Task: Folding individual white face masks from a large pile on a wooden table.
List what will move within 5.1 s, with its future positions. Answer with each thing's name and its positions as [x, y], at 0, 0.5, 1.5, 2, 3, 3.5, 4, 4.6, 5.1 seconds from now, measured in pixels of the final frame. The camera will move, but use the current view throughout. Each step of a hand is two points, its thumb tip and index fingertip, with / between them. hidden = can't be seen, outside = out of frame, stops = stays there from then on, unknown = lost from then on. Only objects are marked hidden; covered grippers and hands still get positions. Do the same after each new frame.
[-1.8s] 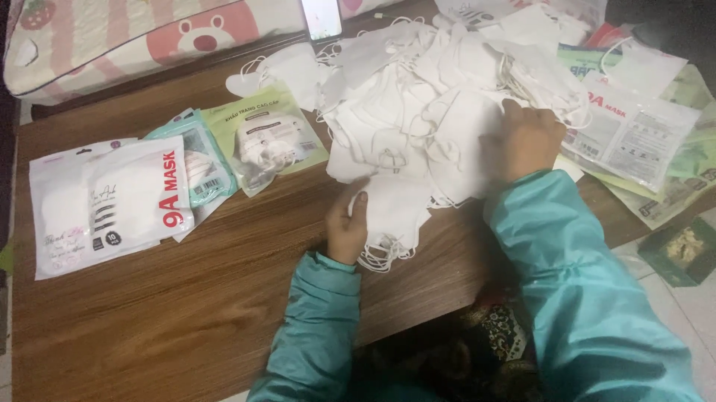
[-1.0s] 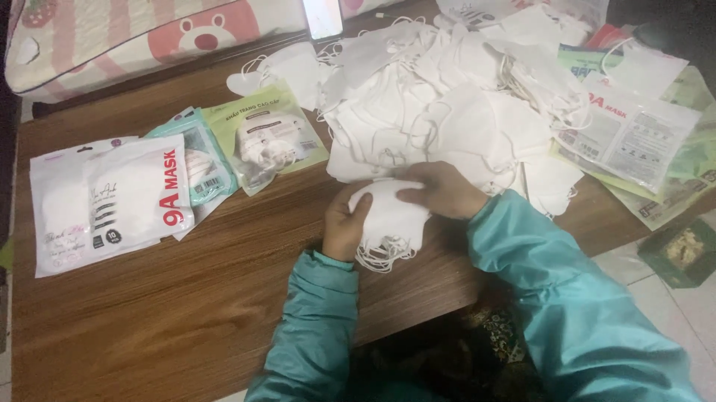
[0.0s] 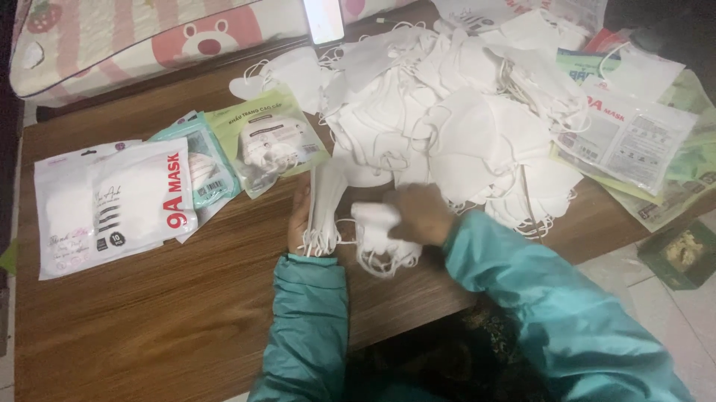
stack of white face masks: [324, 204] [365, 209] [386, 216] stops
small bunch of white face masks: [383, 232] [459, 152] [464, 141] stops
white face mask: hidden hidden hidden [462, 130] [393, 218] [390, 218] [388, 215] hidden hidden
white face mask: hidden hidden hidden hidden hidden [457, 135] [442, 143] [385, 211] [390, 213]
left hand: [305, 195]/[307, 176] [340, 193]/[342, 177] [364, 193]/[365, 189] [359, 192]/[363, 188] [366, 193]/[370, 189] [364, 196]/[368, 191] [359, 193]/[363, 189] [353, 185]/[368, 184] [359, 192]/[365, 187]
right hand: [390, 236]/[385, 204] [477, 142]/[489, 112] [436, 152]/[444, 132] [474, 138]/[472, 123] [397, 186]/[395, 182] [467, 141]/[478, 132] [466, 127]/[465, 120] [396, 189]/[398, 180] [457, 146]/[471, 121]

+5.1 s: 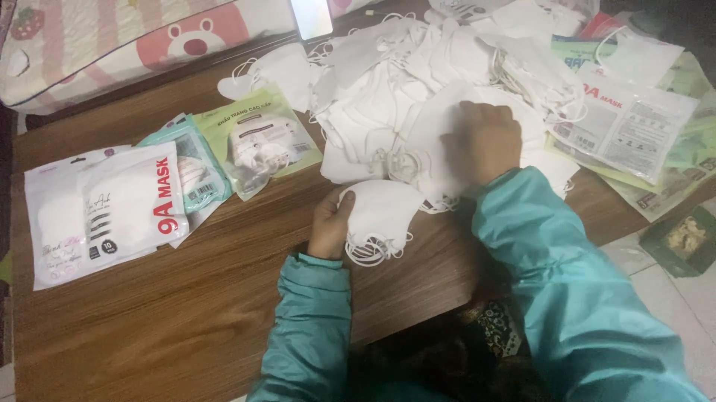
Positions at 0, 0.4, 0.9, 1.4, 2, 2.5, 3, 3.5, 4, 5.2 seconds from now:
white face mask: [445, 132] [446, 131] [444, 127] [382, 212] [385, 209] hidden hidden hidden hidden hidden
white face mask: hidden hidden hidden hidden [435, 141] [419, 155] [382, 201] [381, 204] [381, 203] hidden
white face mask: hidden hidden hidden hidden hidden hidden hidden [431, 142] [434, 134] [386, 203]
left hand: [351, 191]/[357, 185] [352, 193]/[357, 184] [352, 195]/[358, 184] [357, 192]/[360, 187] [355, 191]/[357, 183] [336, 186]/[348, 179] [342, 185]/[355, 179] [344, 187]/[352, 180] [346, 186]/[353, 183] [351, 191]/[361, 188]
right hand: [448, 141]/[462, 113] [455, 143]/[473, 106] [468, 106]/[469, 100] [388, 182]/[387, 178] [459, 140]/[457, 126] [448, 130]/[442, 124] [398, 170]/[397, 165] [443, 142]/[446, 140] [458, 111]/[460, 103] [465, 134]/[487, 99]

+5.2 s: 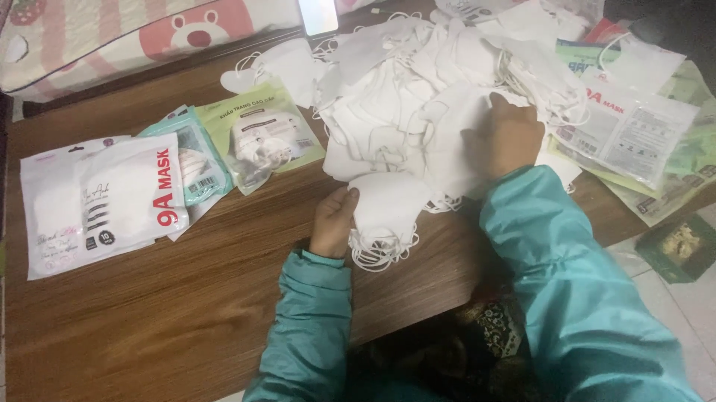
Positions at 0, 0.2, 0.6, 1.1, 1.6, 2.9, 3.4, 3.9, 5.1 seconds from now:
stack of white face masks: [387, 213] [388, 213] [383, 222] [386, 216] [389, 217] [375, 208] [356, 224] [364, 232] [326, 230]
white face mask: [461, 134] [456, 130] [409, 186] [390, 205] [392, 207] hidden hidden hidden hidden
left hand: [354, 189]/[364, 187] [355, 189]/[364, 185] [357, 187]/[365, 186] [362, 188]/[370, 186] [362, 190]/[369, 189] [343, 203]/[341, 183] [321, 211]/[330, 196] [333, 218]/[342, 208] [289, 215]/[298, 204]
right hand: [470, 136]/[493, 101] [474, 128]/[485, 99] [420, 168]/[417, 156] [400, 192]/[400, 177] [445, 155]/[441, 119] [460, 304]/[456, 308] unknown

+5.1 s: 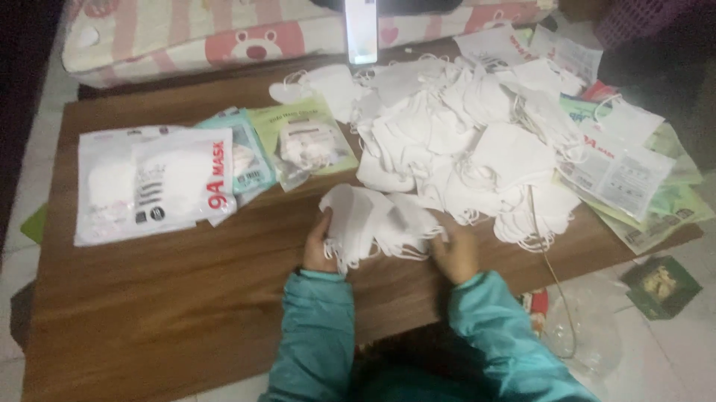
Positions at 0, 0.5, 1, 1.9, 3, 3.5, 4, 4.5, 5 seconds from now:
stack of white face masks: [360, 223] [365, 216] [342, 213] [369, 236] [393, 233] [400, 250] [404, 253] [397, 243] [404, 241]
small bunch of white face masks: [412, 223] [405, 215] [393, 229] [429, 250] [398, 226] [410, 250] [416, 252] [452, 230] [423, 237]
left hand: [332, 205]/[336, 199] [337, 193]/[343, 194] [316, 197]/[321, 186] [343, 225]/[334, 201] [375, 213]/[377, 211] [376, 223]/[376, 225] [384, 228]/[380, 230] [376, 218]/[384, 220] [381, 219]/[384, 222]
right hand: [433, 232]/[429, 214] [464, 185]/[462, 158] [389, 249]/[405, 210] [430, 254]/[442, 220] [408, 224]/[418, 204] [424, 230]/[427, 218] [433, 235]/[439, 227] [477, 216]/[480, 213] [444, 217]/[446, 211]

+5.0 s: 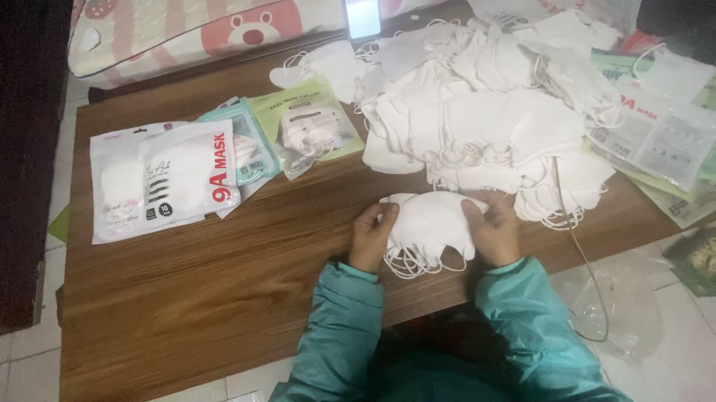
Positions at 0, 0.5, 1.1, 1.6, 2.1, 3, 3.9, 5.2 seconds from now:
stack of white face masks: [420, 228] [415, 227] [404, 219] [408, 223] [408, 220] [406, 222] [408, 221] [418, 226]
white face mask: hidden hidden [512, 124] [499, 122] [508, 126] [411, 214] hidden hidden
white face mask: hidden hidden hidden hidden hidden [500, 130] [456, 180] [420, 230]
left hand: [394, 206]/[397, 208] [393, 209]/[388, 213] [365, 203]/[368, 197] [379, 205]/[379, 195] [376, 203]/[379, 193] [385, 197]/[378, 190] [384, 202]/[395, 200] [403, 209]/[399, 209]
right hand: [462, 200]/[465, 193] [472, 194]/[475, 186] [479, 151]/[475, 147] [502, 121]/[512, 93] [537, 124]/[551, 119] [415, 214]/[430, 191] [478, 169]/[482, 157] [504, 142]/[519, 120]

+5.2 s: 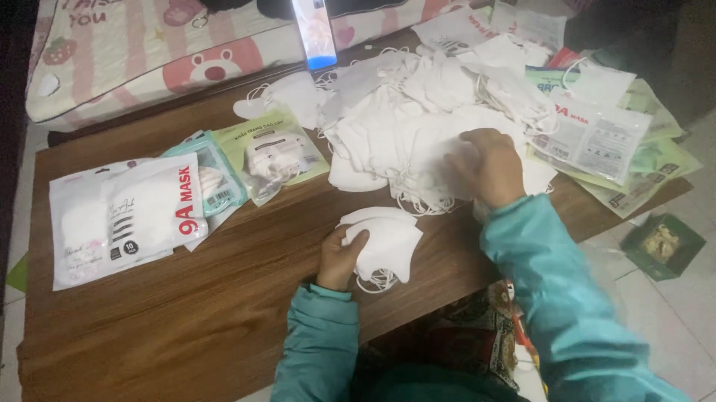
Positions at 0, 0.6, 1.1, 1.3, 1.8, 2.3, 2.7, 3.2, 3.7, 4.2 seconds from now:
stack of white face masks: [384, 242] [382, 242] [378, 244] [367, 235] [319, 233] [337, 242] [352, 240] [355, 238] [359, 240] [362, 238]
white face mask: [464, 145] [427, 180] [381, 239] [368, 229] hidden hidden hidden hidden hidden hidden
small bunch of white face masks: hidden hidden hidden hidden [384, 241] [449, 171] [444, 172] [435, 165] stops
white face mask: hidden hidden hidden hidden hidden hidden [443, 163] [429, 179] [363, 237] [365, 236]
left hand: [368, 227]/[365, 227] [359, 222]/[361, 223] [357, 222]/[363, 225] [332, 219]/[342, 215] [298, 220]/[313, 213] [308, 226]/[326, 224] [324, 228]/[337, 222] [329, 227]/[337, 218] [336, 228]/[340, 221] [348, 238]/[346, 218]
right hand: [451, 158]/[462, 137] [455, 173]/[457, 165] [399, 215]/[404, 208] [406, 202]/[413, 198] [379, 241]/[395, 208] [464, 163]/[479, 156] [477, 161]/[481, 158] [461, 162]/[466, 165] [405, 189]/[414, 188] [452, 164]/[467, 155]

